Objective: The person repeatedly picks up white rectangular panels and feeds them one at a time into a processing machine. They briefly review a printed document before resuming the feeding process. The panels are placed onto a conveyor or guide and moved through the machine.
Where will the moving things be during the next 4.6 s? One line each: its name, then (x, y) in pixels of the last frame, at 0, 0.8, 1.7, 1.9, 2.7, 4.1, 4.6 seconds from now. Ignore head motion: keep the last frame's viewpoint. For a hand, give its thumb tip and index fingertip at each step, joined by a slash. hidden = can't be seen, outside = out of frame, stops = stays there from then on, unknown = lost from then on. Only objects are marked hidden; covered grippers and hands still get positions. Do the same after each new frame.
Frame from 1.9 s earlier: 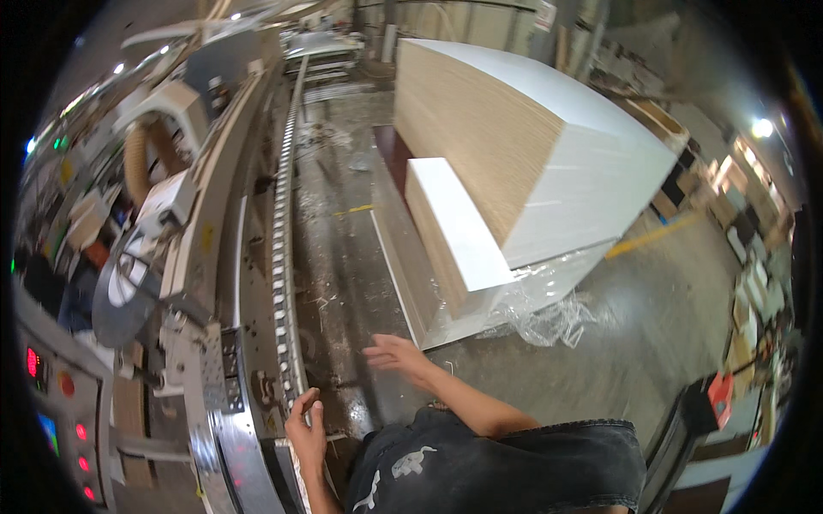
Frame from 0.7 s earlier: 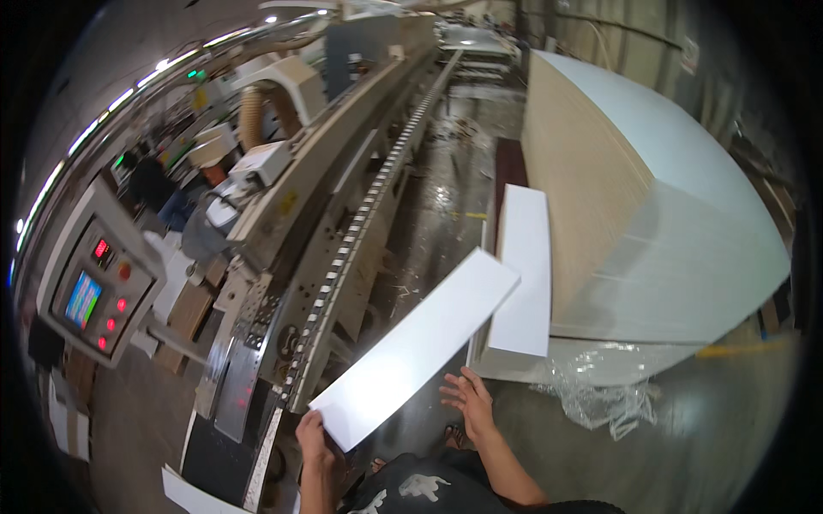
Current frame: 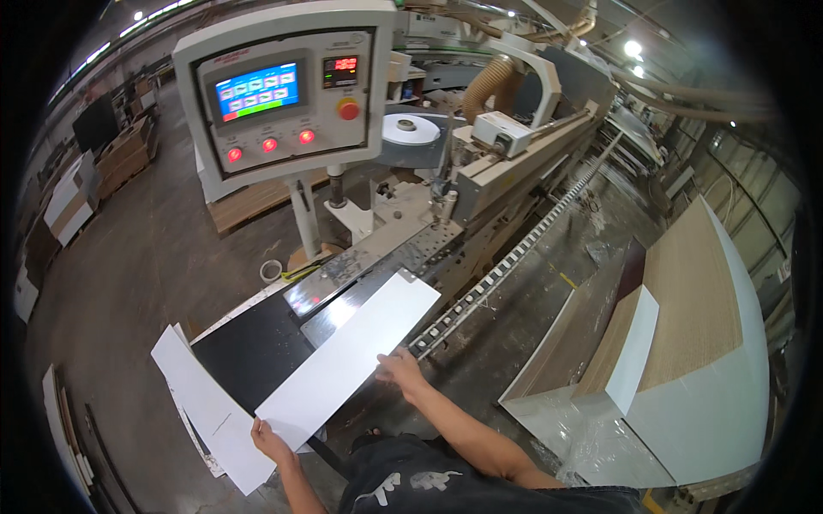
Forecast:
white rectangular panel: (350, 360) (370, 294) (440, 256) (452, 249) hidden hidden hidden
white rectangular panel: (635, 347) (635, 347) (635, 347) (635, 347) (635, 347) (472, 372) (361, 346)
left hand: (264, 421)/(258, 416) (306, 400)/(284, 377) (395, 322)/(383, 305) (373, 334)/(364, 321) (481, 357)/(485, 352) (320, 398)/(314, 388) (273, 400)/(268, 395)
right hand: (379, 356)/(383, 351) (375, 338)/(413, 304) (426, 291)/(402, 299) (450, 269)/(420, 276) (552, 397)/(555, 394) (490, 382)/(484, 384) (390, 338)/(412, 330)

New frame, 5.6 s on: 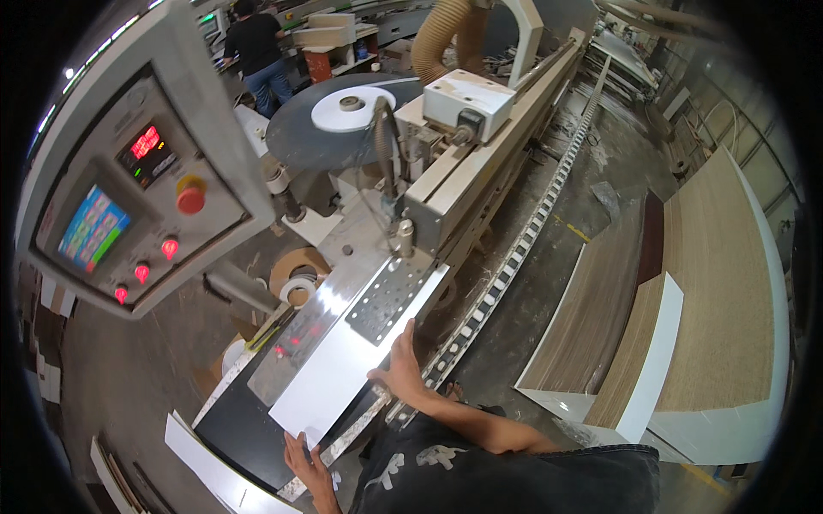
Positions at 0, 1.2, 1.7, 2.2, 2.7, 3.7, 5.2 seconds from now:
white rectangular panel: (354, 356) (472, 237) hidden hidden hidden hidden hidden
white rectangular panel: (657, 357) (657, 357) (655, 362) (648, 355) (554, 392) (330, 392) (411, 304)
left hand: (314, 448)/(300, 436) (424, 415)/(420, 394) (538, 448)/(539, 432) (598, 409)/(589, 396) (439, 423)/(433, 412) (299, 468)/(271, 452) (384, 364)/(372, 348)
right hand: (368, 372)/(398, 337) (461, 289)/(440, 290) (609, 423)/(616, 413) (602, 434)/(625, 423) (569, 433)/(567, 419) (360, 386)/(382, 359) (416, 340)/(402, 341)

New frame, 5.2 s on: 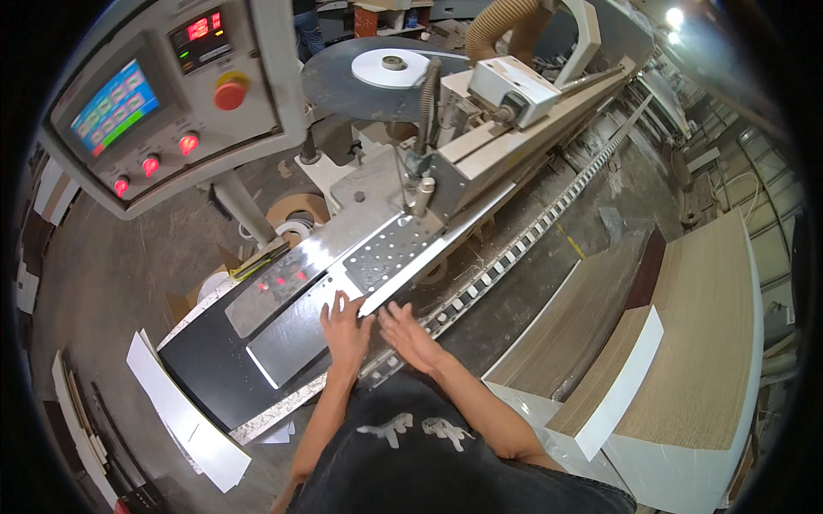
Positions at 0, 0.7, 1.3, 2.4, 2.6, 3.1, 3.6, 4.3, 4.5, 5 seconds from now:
white rectangular panel: (626, 383) (626, 383) (620, 379) (368, 386) (328, 362) (316, 321) (340, 309) (392, 272) (439, 239) (511, 177)
printed paper document: (278, 434) (278, 434) (278, 434) (278, 434) (278, 434) (278, 434) (278, 434) (278, 434) (278, 434) (301, 430)
left hand: (371, 320)/(362, 302) (443, 375)/(451, 365) (562, 420)/(556, 405) (250, 420)/(251, 415) (235, 412)/(235, 408) (266, 413)/(235, 387) (284, 398)/(266, 381) (365, 324)/(351, 305) (362, 356)/(350, 338) (285, 427)/(293, 431)
right hand: (411, 302)/(393, 302) (481, 357)/(477, 344) (564, 445)/(583, 444) (415, 395)/(412, 393) (368, 367)/(372, 361) (355, 329)/(381, 303) (391, 307)/(401, 288) (418, 281)/(395, 287) (431, 259)/(395, 268) (473, 319)/(445, 315)

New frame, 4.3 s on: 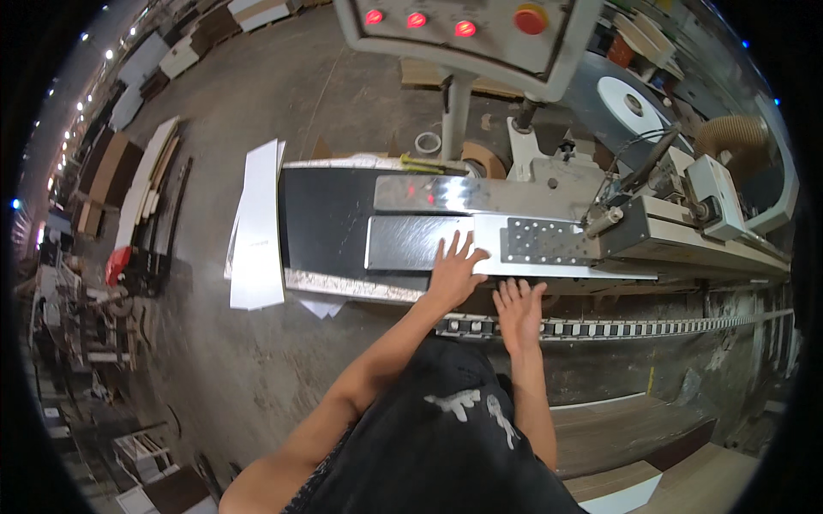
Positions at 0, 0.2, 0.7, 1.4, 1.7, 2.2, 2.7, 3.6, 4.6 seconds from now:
white rectangular panel: (527, 263) (579, 272) (665, 275) (665, 275) hidden hidden hidden hidden hidden
printed paper document: (321, 307) (321, 307) (336, 315) (381, 378) (412, 428) (431, 471) (451, 473) outside (461, 511)
left hand: (481, 279)/(484, 256) (460, 299)/(464, 277) (327, 302)/(329, 311) (367, 393)/(372, 377) (386, 434)/(396, 417) (403, 458)/(414, 442) (394, 460)/(406, 440) (442, 498)/(477, 476) (439, 493)/(473, 464)
right hand: (549, 284)/(524, 274) (574, 275)/(537, 261) (565, 348)/(547, 327) (418, 417)/(409, 406) (451, 465)/(440, 451) (477, 498)/(472, 483) (476, 496)/(489, 489) (499, 513)/(514, 502) (507, 506)/(523, 494)

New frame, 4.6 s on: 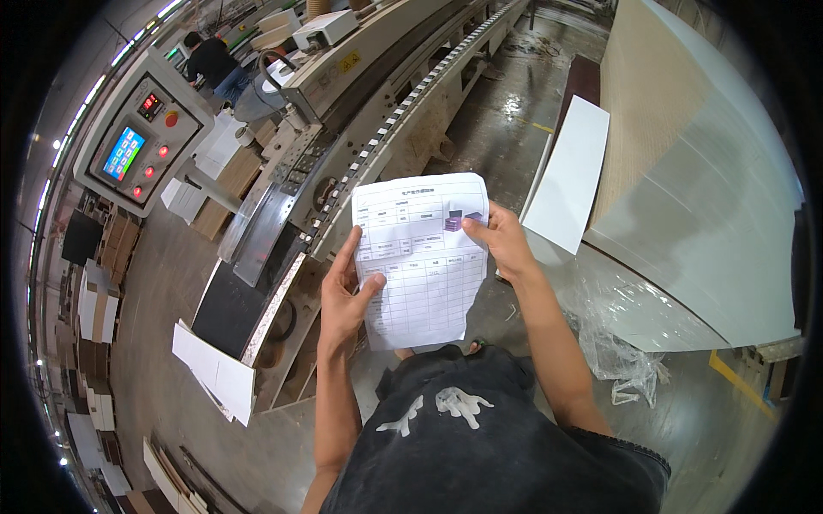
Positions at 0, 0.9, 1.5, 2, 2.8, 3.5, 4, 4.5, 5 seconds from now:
printed paper document: (419, 261) (430, 262) (418, 261) (417, 260) (407, 259) (321, 348) (329, 349) (321, 360) (313, 364)
left hand: (387, 277)/(361, 232) (404, 293)/(382, 238) (399, 296)/(370, 236) (398, 296)/(368, 235) (392, 297)/(358, 242) (320, 363)/(317, 366) (312, 364)/(305, 366) (316, 367)/(310, 371) (404, 305)/(407, 297)
right hand: (462, 223)/(456, 207) (472, 225)/(465, 213) (473, 232)/(468, 214) (475, 233)/(469, 212) (452, 239)/(473, 188) (349, 338)/(349, 328) (353, 336)/(358, 332) (333, 348)/(341, 338) (466, 270)/(472, 261)

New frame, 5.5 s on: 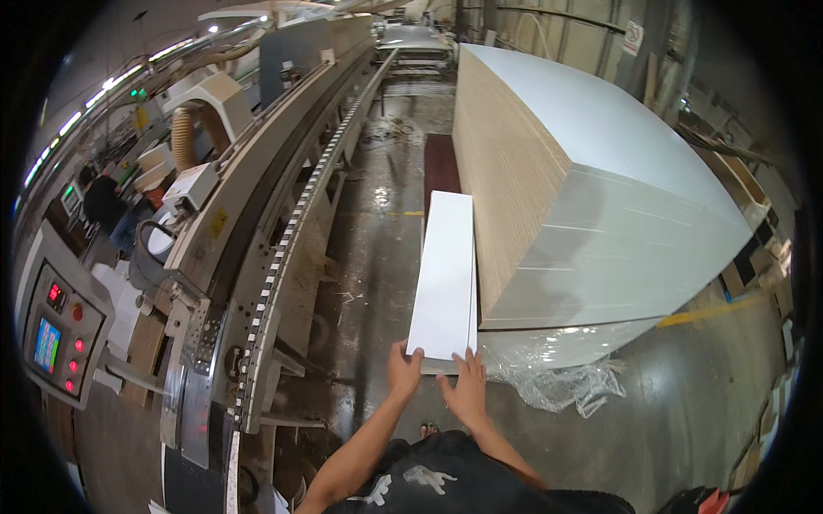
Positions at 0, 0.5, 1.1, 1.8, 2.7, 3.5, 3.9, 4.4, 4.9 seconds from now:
white rectangular panel: (444, 275) (338, 381) (209, 444) (187, 405) (204, 356) hidden hidden hidden hidden
white rectangular panel: hidden (450, 269) (450, 269) (450, 269) (450, 269) (450, 269) (446, 276) (416, 293) (276, 421)
left hand: (417, 349)/(408, 343) (271, 438)/(275, 434) (221, 511)/(217, 510) (226, 501)/(209, 496) (222, 404)/(211, 398) (301, 408)/(302, 397) (424, 360)/(414, 350) (361, 374)/(353, 363) (232, 486)/(226, 485)
right hand: (437, 379)/(454, 356) (380, 365)/(379, 363) (230, 430)/(245, 403) (223, 428)/(225, 383) (218, 364)/(232, 385) (336, 380)/(339, 366) (449, 369)/(470, 351) (405, 403)/(422, 376) (311, 411)/(315, 416)

